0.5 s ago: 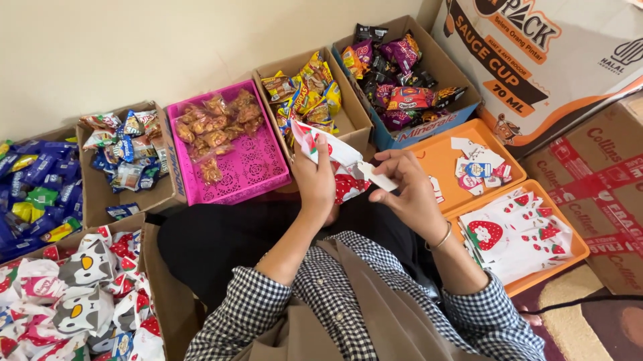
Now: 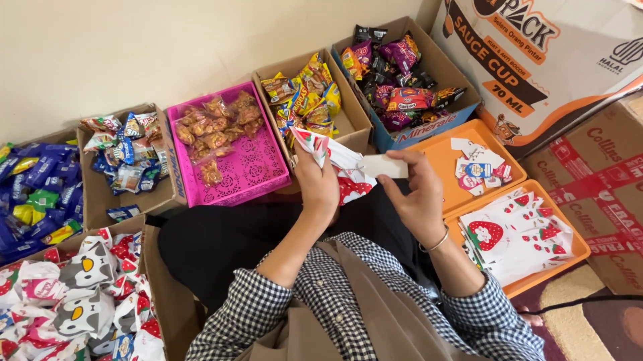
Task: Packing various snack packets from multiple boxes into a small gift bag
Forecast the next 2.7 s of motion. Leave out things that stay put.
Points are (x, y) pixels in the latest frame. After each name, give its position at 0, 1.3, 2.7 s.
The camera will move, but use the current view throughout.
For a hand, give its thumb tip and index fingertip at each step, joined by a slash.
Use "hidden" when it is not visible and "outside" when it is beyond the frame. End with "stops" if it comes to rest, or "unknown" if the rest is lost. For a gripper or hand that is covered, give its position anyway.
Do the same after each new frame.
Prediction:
white strawberry-print gift bag: (342, 168) (374, 178) (373, 195)
small blue and white paper tag: (386, 166) (397, 196) hidden
left hand: (325, 149)/(304, 133) (389, 178)/(354, 133) (373, 166)/(362, 165)
right hand: (379, 175)/(389, 151) (393, 159)/(387, 170) (377, 169)/(381, 162)

